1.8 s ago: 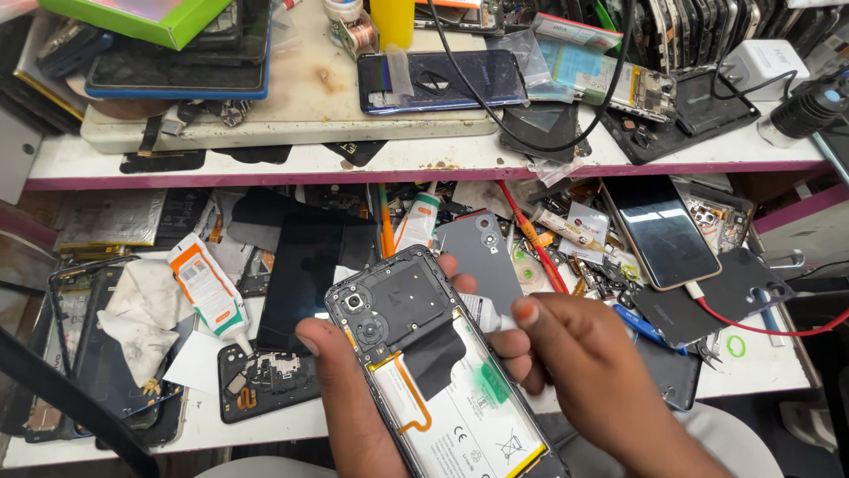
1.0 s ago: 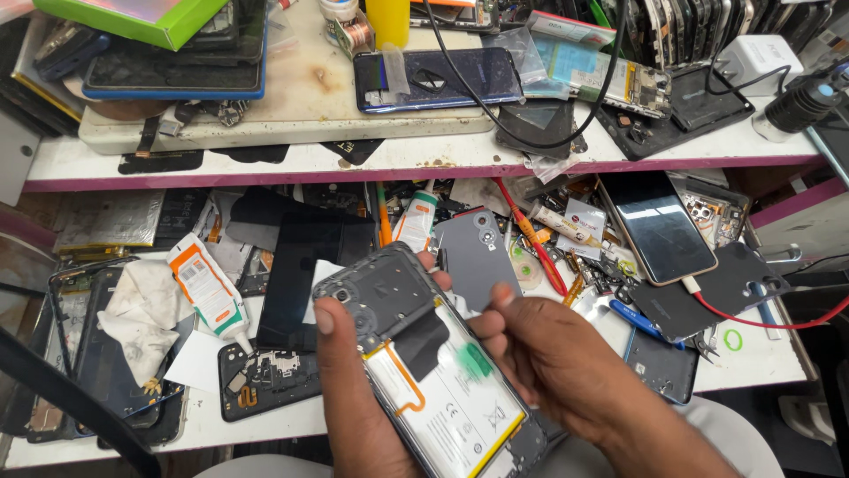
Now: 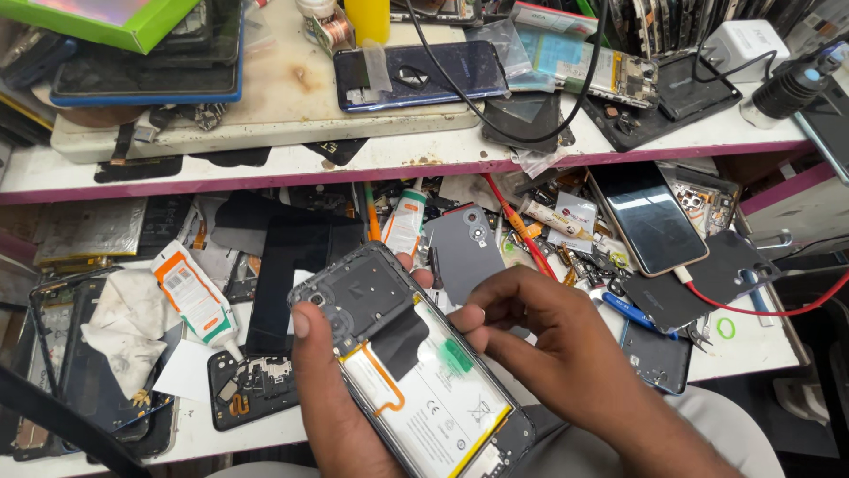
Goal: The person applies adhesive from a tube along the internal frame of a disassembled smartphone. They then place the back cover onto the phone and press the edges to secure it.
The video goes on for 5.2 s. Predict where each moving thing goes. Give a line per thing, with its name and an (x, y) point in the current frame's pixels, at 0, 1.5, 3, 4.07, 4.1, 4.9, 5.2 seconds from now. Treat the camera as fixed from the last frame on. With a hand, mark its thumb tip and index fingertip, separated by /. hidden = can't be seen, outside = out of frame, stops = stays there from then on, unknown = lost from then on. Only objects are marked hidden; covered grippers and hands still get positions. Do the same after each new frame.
disassembled smartphone: (411, 365) (431, 358) (398, 345) (393, 355) (387, 355) (344, 365) (362, 378)
purple phone back cover with grey inside: (467, 255) (467, 255) (505, 264) (482, 287) (487, 283) (441, 334) (410, 351)
white adhesive tube: (517, 365) (472, 220) hidden (477, 259) stops
left hand: (290, 312)/(392, 268) (301, 307)/(411, 255) (245, 336)/(378, 254) (225, 338)/(356, 236) (220, 340)/(346, 234) (209, 357)/(335, 251) (229, 367)/(359, 272)
right hand: (481, 331)/(476, 322) (539, 242)/(531, 275) (550, 263)/(527, 244) (540, 328)/(506, 270) (526, 341)/(513, 263) (472, 409)/(493, 322) (435, 427)/(457, 339)

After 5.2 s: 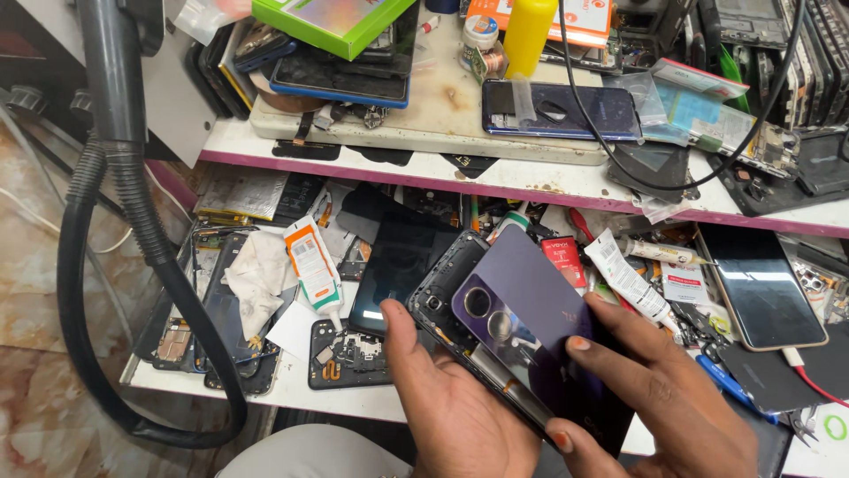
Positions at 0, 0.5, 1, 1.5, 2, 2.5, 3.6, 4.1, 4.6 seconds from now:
disassembled smartphone: (484, 356) (493, 364) (518, 346) (506, 357) (500, 365) (516, 353) (525, 350) (611, 395) (630, 417)
purple phone back cover with grey inside: (547, 339) (537, 340) (609, 290) (549, 330) (534, 337) (529, 344) (528, 350) (615, 394) (637, 415)
left hand: (381, 317)/(492, 265) (401, 312)/(518, 255) (390, 303)/(512, 243) (391, 307)/(510, 259) (394, 307)/(510, 246) (397, 305)/(515, 250) (532, 334)/(535, 278) (628, 389)/(655, 348) (651, 421)/(671, 392)
right hand: (544, 416)/(582, 342) (537, 420)/(570, 346) (613, 372)/(643, 308) (552, 410)/(581, 338) (540, 421)/(571, 346) (531, 421)/(562, 347) (542, 441)/(566, 371) (694, 367)/(715, 323) (702, 370)/(677, 358)

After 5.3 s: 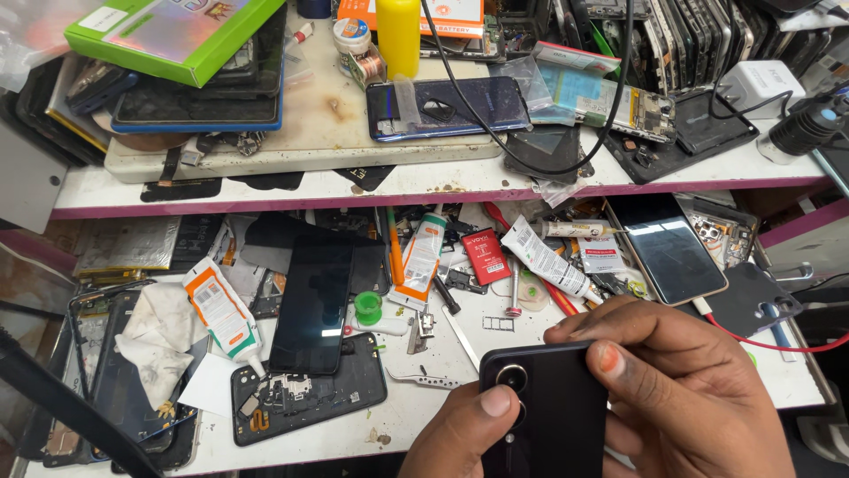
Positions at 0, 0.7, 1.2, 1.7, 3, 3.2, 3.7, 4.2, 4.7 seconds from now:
disassembled smartphone: (544, 414) (579, 438) (583, 444) (586, 440) (596, 422) (589, 419) (589, 421) (564, 430) (559, 439)
purple phone back cover with grey inside: (547, 417) (578, 445) (583, 451) (586, 449) (593, 447) (584, 448) (585, 450) (557, 447) (556, 455)
left hand: (489, 394)/(573, 377) (527, 425)/(552, 409) (539, 433)/(567, 430) (549, 437)/(583, 452) (549, 413)/(568, 403) (541, 412)/(558, 405) (538, 417)/(555, 404) (511, 412)/(538, 407) (530, 425)/(528, 425)
right hand: (605, 349)/(582, 348) (575, 400)/(570, 377) (578, 423)/(572, 385) (572, 430)/(571, 391) (578, 414)/(569, 401) (573, 421)/(562, 402) (566, 426)/(563, 408) (574, 426)/(544, 407) (571, 444)/(565, 421)

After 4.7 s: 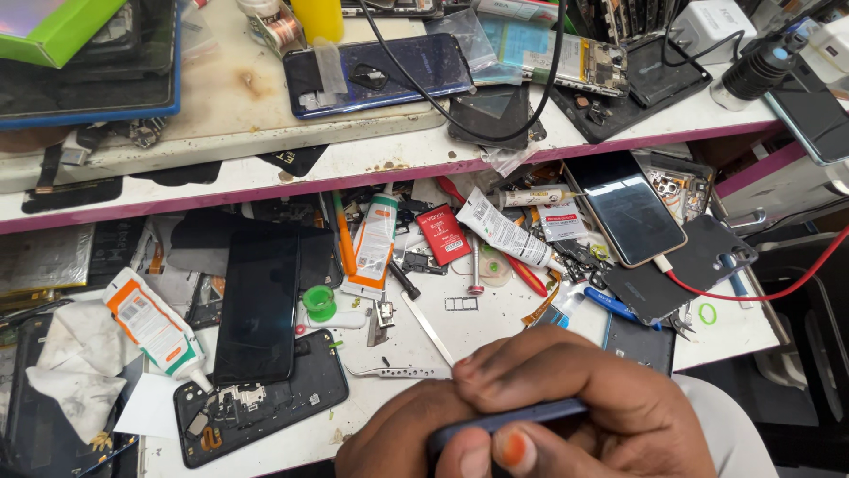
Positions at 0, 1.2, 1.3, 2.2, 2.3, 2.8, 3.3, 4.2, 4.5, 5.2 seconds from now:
disassembled smartphone: (507, 428) (490, 426) (486, 428) (414, 401) (412, 400) (509, 406) (507, 415) (510, 401) (441, 359) (462, 365)
purple phone back cover with grey inside: (504, 445) (493, 430) (489, 432) (414, 401) (412, 400) (511, 416) (507, 426) (523, 407) (448, 362) (472, 373)
left hand: (476, 416)/(480, 410) (478, 406)/(476, 378) (481, 401)/(472, 379) (316, 375)/(319, 362) (319, 368)/(319, 358) (473, 427)/(467, 384) (495, 438)/(483, 395) (499, 423)/(492, 386) (422, 376)/(405, 337) (442, 391)/(417, 350)
right hand: (516, 436)/(509, 410) (559, 366)/(516, 355) (555, 367)/(516, 354) (517, 406)/(513, 376) (520, 396)/(510, 370) (566, 382)/(555, 373) (537, 415)/(561, 392) (592, 361)/(571, 297) (655, 308)/(672, 275) (564, 339)/(572, 262)

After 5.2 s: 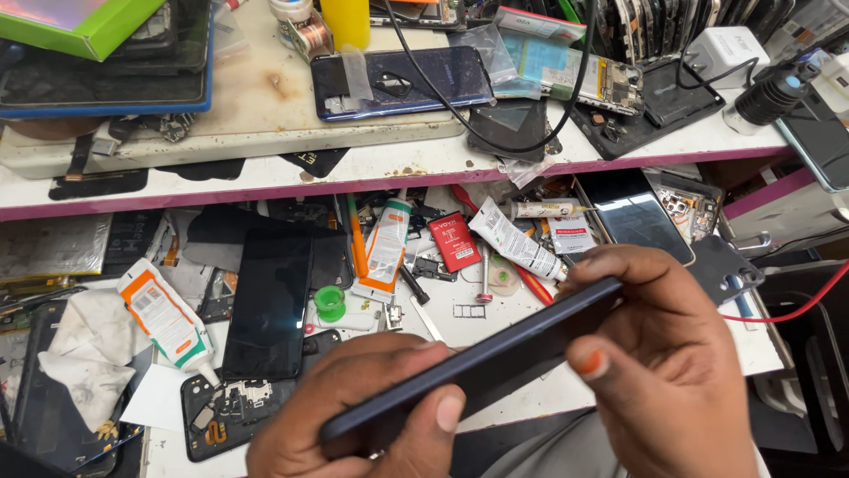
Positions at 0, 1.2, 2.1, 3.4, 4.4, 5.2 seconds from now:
disassembled smartphone: (475, 368) (528, 384) (536, 403) (356, 374) (377, 384) (386, 384)
purple phone back cover with grey inside: (484, 376) (533, 393) (536, 410) (356, 374) (377, 384) (386, 384)
left hand: (455, 391)/(432, 351) (507, 412)/(485, 383) (510, 423)/(472, 419) (347, 343)/(360, 314) (359, 345)/(363, 315) (371, 348)/(372, 312)
right hand: (576, 347)/(585, 274) (643, 338)/(614, 296) (624, 378)/(590, 343) (672, 206)/(656, 224) (516, 298)/(511, 263) (494, 334)/(483, 289)

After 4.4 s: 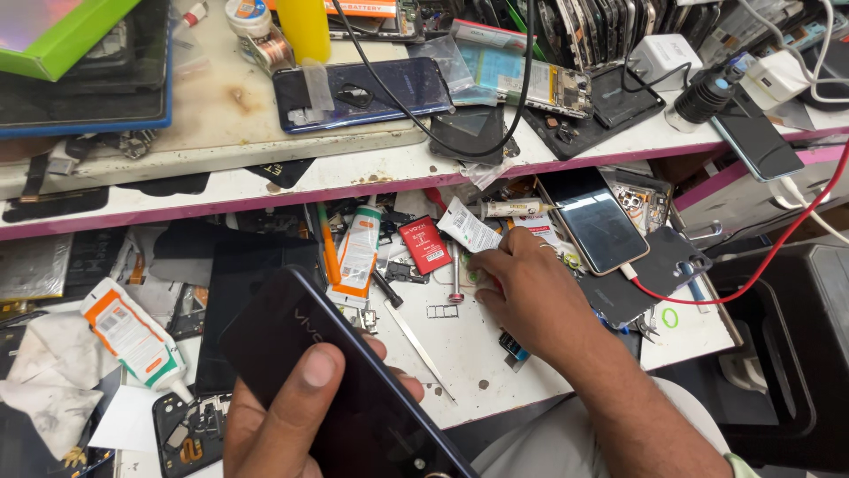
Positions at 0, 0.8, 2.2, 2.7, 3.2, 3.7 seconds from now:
disassembled smartphone: (345, 392) (353, 390) (360, 392) (354, 391) (392, 393) (430, 404)
purple phone back cover with grey inside: (345, 392) (353, 390) (360, 392) (354, 391) (392, 393) (430, 404)
green rubber band: (458, 281) (458, 281) (449, 279) (437, 293) (445, 302) (459, 314)
left hand: (324, 354)/(329, 325) (334, 355)/(338, 321) (342, 353)/(343, 323) (342, 354)/(343, 321) (417, 381)/(424, 316) (470, 410)/(465, 325)
right hand: (482, 298)/(475, 265) (462, 334)/(448, 291) (474, 295)/(465, 278) (461, 293)/(468, 287) (487, 299)/(492, 272) (492, 319)/(503, 281)

